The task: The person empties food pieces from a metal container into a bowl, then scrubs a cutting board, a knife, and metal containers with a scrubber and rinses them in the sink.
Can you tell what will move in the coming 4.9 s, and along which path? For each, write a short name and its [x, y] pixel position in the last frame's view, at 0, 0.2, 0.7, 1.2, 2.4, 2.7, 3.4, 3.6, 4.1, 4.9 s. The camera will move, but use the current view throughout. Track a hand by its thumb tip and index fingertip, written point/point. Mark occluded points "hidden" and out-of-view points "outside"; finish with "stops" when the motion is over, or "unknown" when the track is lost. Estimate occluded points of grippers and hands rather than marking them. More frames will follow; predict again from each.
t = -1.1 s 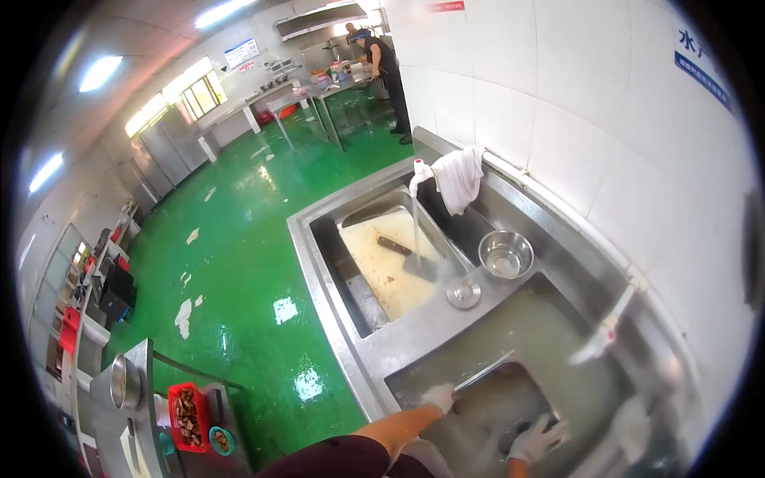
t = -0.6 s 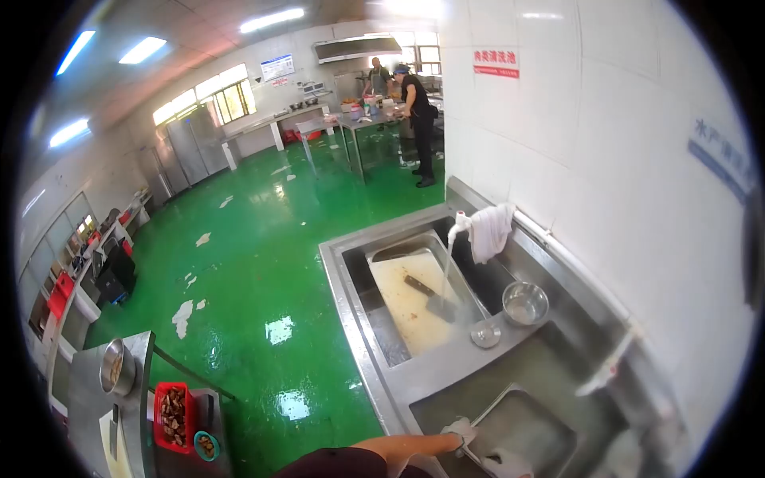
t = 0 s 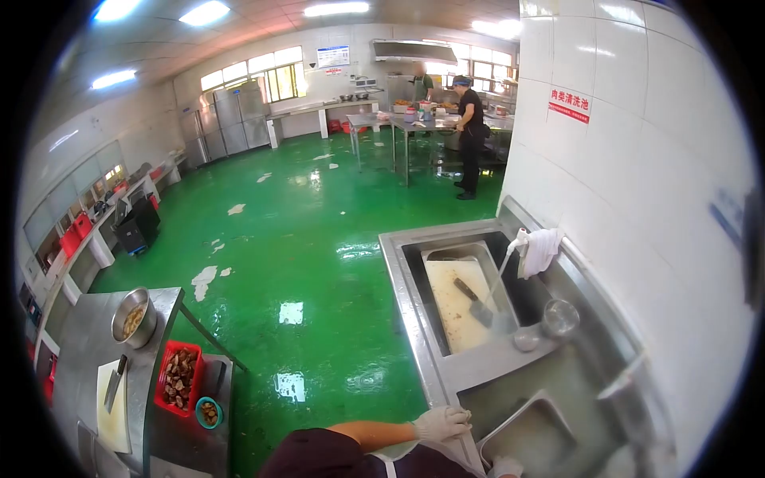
rectangular steel container: [528, 440] [527, 443] [529, 449] [527, 456] hidden hidden hidden [514, 454] [546, 450] [528, 421]

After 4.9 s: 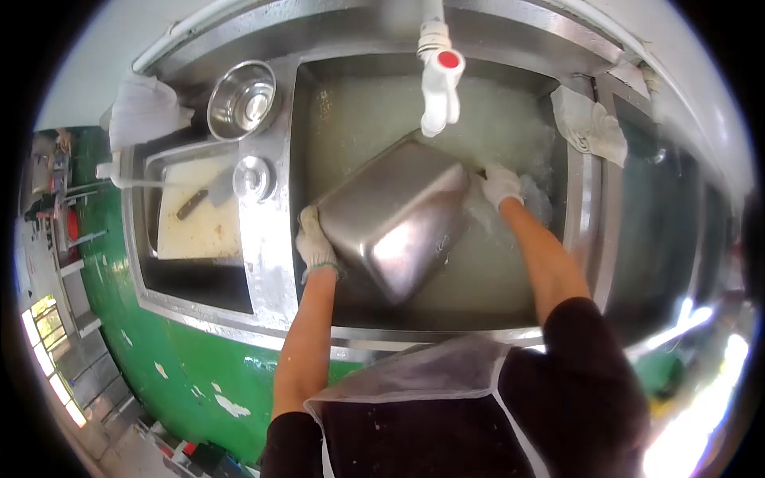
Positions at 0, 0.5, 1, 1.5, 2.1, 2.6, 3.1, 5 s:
rectangular steel container: [392, 215] [395, 195] [400, 224] [403, 238] [406, 236] [392, 297] [375, 368] hidden
steel wool scrubber: [484, 176] [438, 245] [439, 175] hidden hidden hidden hidden hidden
left hand: [309, 206]/[323, 210] [361, 229]/[375, 225] [348, 240]/[353, 244] [354, 253]/[360, 258] [368, 258]/[389, 259] unknown
right hand: [476, 173]/[484, 168] [375, 243]/[371, 240] [393, 170]/[397, 164] [440, 215]/[446, 202] [400, 322]/[407, 304] unknown

